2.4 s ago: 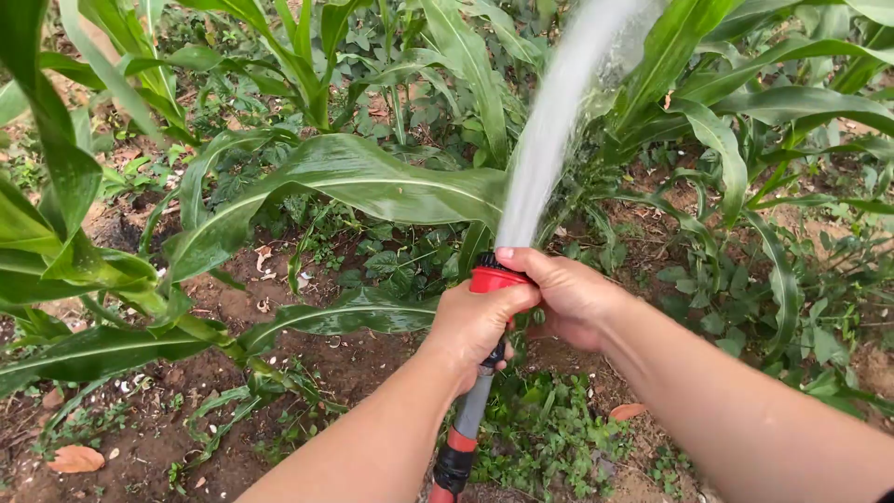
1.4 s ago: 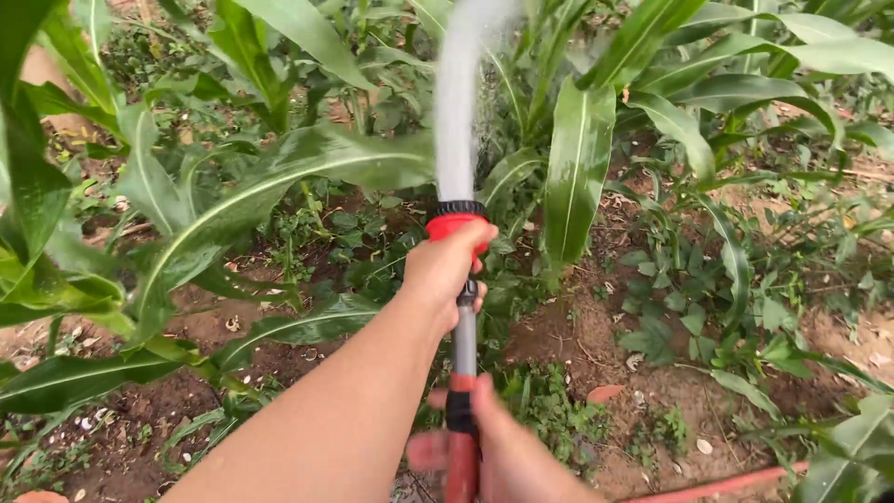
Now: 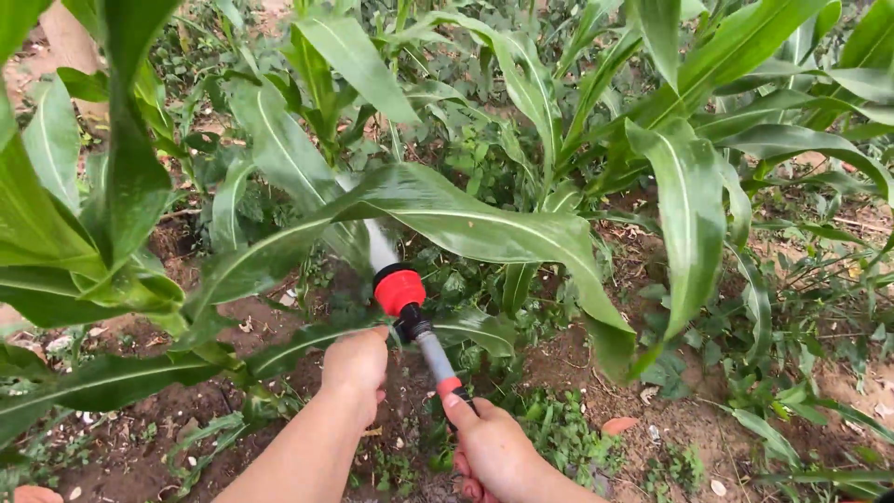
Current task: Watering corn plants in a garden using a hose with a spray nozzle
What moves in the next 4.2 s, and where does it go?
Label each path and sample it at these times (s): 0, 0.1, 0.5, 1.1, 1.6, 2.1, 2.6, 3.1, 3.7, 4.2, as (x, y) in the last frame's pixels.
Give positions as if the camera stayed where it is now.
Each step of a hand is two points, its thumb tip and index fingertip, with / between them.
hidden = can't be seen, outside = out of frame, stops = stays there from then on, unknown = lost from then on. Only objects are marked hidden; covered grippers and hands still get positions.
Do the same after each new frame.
hose with red spray nozzle: (423, 338) (433, 327) (420, 299) (442, 267) (449, 309) (453, 336) (443, 352) (437, 350) (492, 357) (478, 351)
long wavy corn leaf: (419, 207) (419, 207) (412, 175) outside (369, 72) (387, 94) (405, 143) (372, 170) stops
left hand: (382, 332)/(384, 337) (378, 316)/(368, 311) (350, 192)/(340, 196) (209, 89)/(239, 151) (269, 100)/(265, 147) (302, 120)/(300, 169) (320, 164)/(327, 201) (325, 233)/(310, 244) (340, 314)/(341, 307) (343, 352)/(345, 345)
right hand: (451, 394)/(452, 427) (459, 385)/(461, 417) (448, 365)/(452, 391) (472, 330)/(478, 363) (483, 360)/(490, 396) (484, 380)/(490, 412) (471, 401)/(489, 414) (465, 389)/(477, 430) (518, 399)/(524, 441) (504, 391)/(514, 431)

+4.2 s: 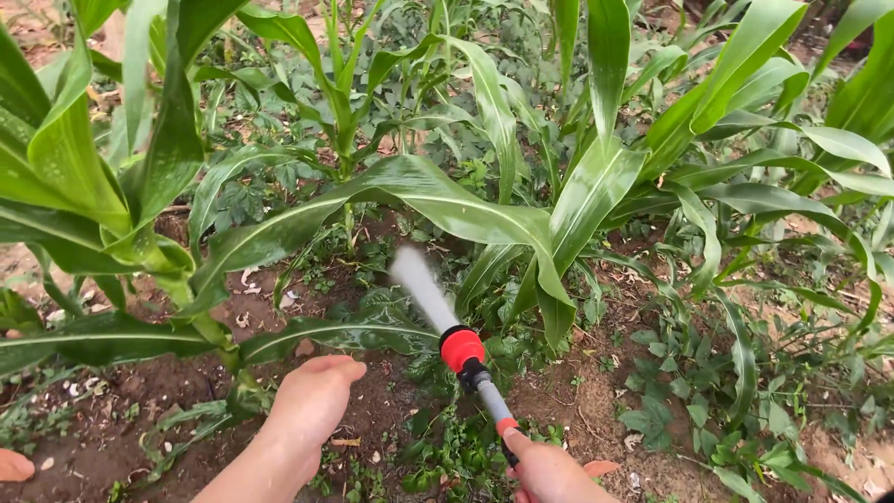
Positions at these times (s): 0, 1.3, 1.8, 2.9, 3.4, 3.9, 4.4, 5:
hose with red spray nozzle: (482, 381) (658, 409) (758, 430) (611, 435) (600, 457) (582, 430) (619, 378) (631, 368)
long wavy corn leaf: (405, 189) (409, 156) (433, 161) (434, 202) (414, 212) (404, 222) (395, 218) (394, 220)
left hand: (360, 369)/(360, 363) (472, 187)/(499, 149) (478, 196)/(494, 139) (452, 267)/(477, 225) (421, 292)/(449, 255) (408, 310)/(438, 275) (400, 301)/(433, 268) (398, 304)/(429, 270)
right hand: (506, 424)/(514, 466) (669, 497)/outside outside (630, 490)/outside (610, 501)/outside (593, 486)/outside (627, 457)/(603, 476) (638, 450)/(610, 470)

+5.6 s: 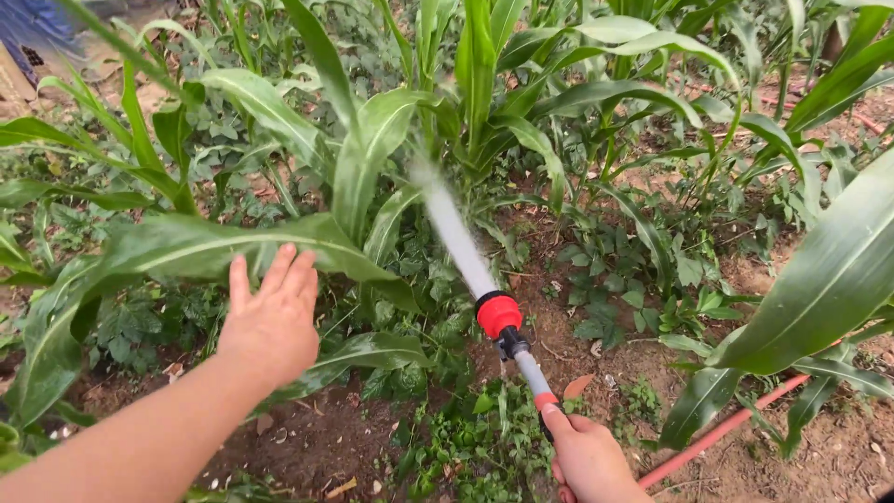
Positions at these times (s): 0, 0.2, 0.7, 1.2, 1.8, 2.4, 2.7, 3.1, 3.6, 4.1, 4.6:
hose with red spray nozzle: (520, 354) (514, 375) (473, 407) (524, 404) (527, 372) (507, 353) (512, 346) (526, 351) (529, 363) (529, 354) (527, 352)
long wavy corn leaf: (217, 246) (205, 199) (207, 226) (208, 220) (172, 267) (180, 363) (183, 373) (180, 383) (178, 387) (183, 379) (182, 375)
left hand: (275, 329)/(318, 268) (250, 288)/(272, 213) (273, 247)/(273, 178) (303, 219)/(284, 180) (281, 282)/(285, 260) (313, 416)/(299, 372) (325, 422)/(307, 391) (321, 435)/(303, 404) (324, 440)/(306, 413) (332, 433)/(311, 403) (332, 436)/(315, 406)
right hand: (547, 403)/(549, 445) (538, 413)/(548, 459) (507, 450)/(524, 486) (552, 443)/(564, 488) (561, 413)/(571, 448) (542, 388)/(540, 369) (548, 381)/(542, 365) (561, 383)/(554, 371) (565, 396)/(559, 383) (558, 383)/(560, 373) (562, 382)/(557, 373)

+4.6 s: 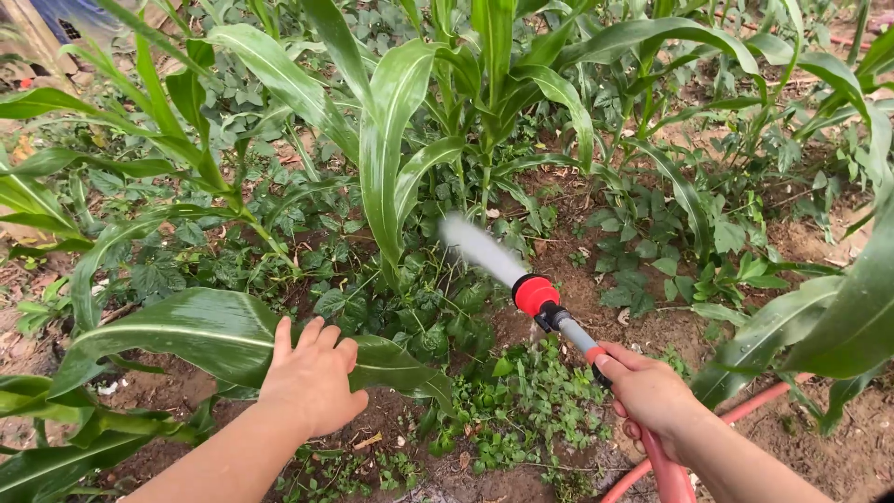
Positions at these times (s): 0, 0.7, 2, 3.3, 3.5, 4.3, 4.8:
hose with red spray nozzle: (562, 321) (513, 337) (429, 259) (534, 334) (589, 347) (683, 332) (733, 249)
long wavy corn leaf: (223, 334) (232, 352) (271, 313) (203, 229) (207, 182) (282, 197) (305, 245)
left hand: (366, 396)/(349, 367) (389, 442)/(376, 383) (391, 374)/(407, 338) (312, 279)/(337, 221) (317, 223)/(330, 166) (390, 231)/(407, 188) (619, 316)/(609, 291)
right hand: (598, 352)/(592, 344) (560, 373)/(551, 356) (496, 318)/(484, 285) (582, 379)/(581, 361) (639, 402)/(635, 387) (719, 416)/(725, 390) (738, 341)/(742, 310)

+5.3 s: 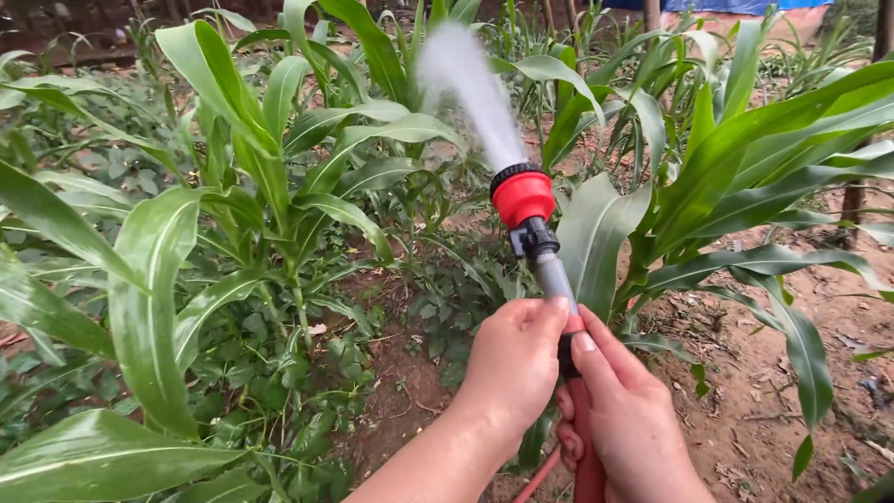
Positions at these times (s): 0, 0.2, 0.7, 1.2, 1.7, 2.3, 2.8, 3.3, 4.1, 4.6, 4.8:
hose with red spray nozzle: (543, 256) (527, 283) (497, 343) (460, 352) (471, 364) (476, 398) (479, 381) (489, 288) (480, 249) (473, 299) (472, 315)
left hand: (561, 297)/(577, 328) (548, 314)/(552, 346) (513, 366)/(524, 372) (469, 375)/(482, 381) (484, 388)/(489, 398) (489, 424)/(500, 435) (493, 433)/(505, 436) (516, 364)/(513, 338) (508, 339)/(481, 296) (503, 379)/(487, 342) (500, 392)/(507, 366)
right hand: (577, 340)/(573, 307) (560, 359)/(558, 333) (522, 401)/(524, 385) (475, 422)/(490, 395) (485, 445)/(498, 402) (493, 486)/(508, 436) (487, 463)/(505, 417) (480, 388)/(512, 334) (484, 382)/(510, 311) (485, 415)/(500, 352) (480, 421)/(495, 363)

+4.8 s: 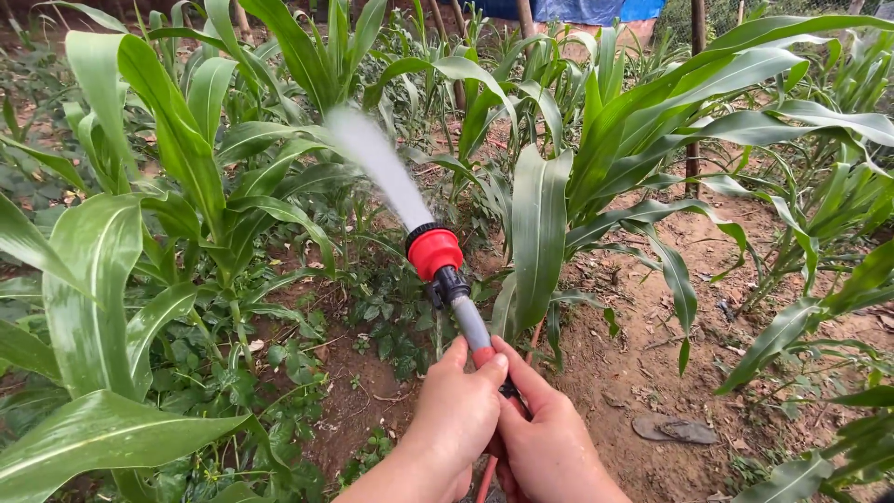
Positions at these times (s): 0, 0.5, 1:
hose with red spray nozzle: (458, 298) (456, 325) (452, 352)
left hand: (500, 359)/(497, 337) (493, 378)/(489, 357) (488, 396)/(498, 398)
right hand: (486, 390)/(485, 338) (481, 406)/(480, 361) (481, 425)/(477, 384)

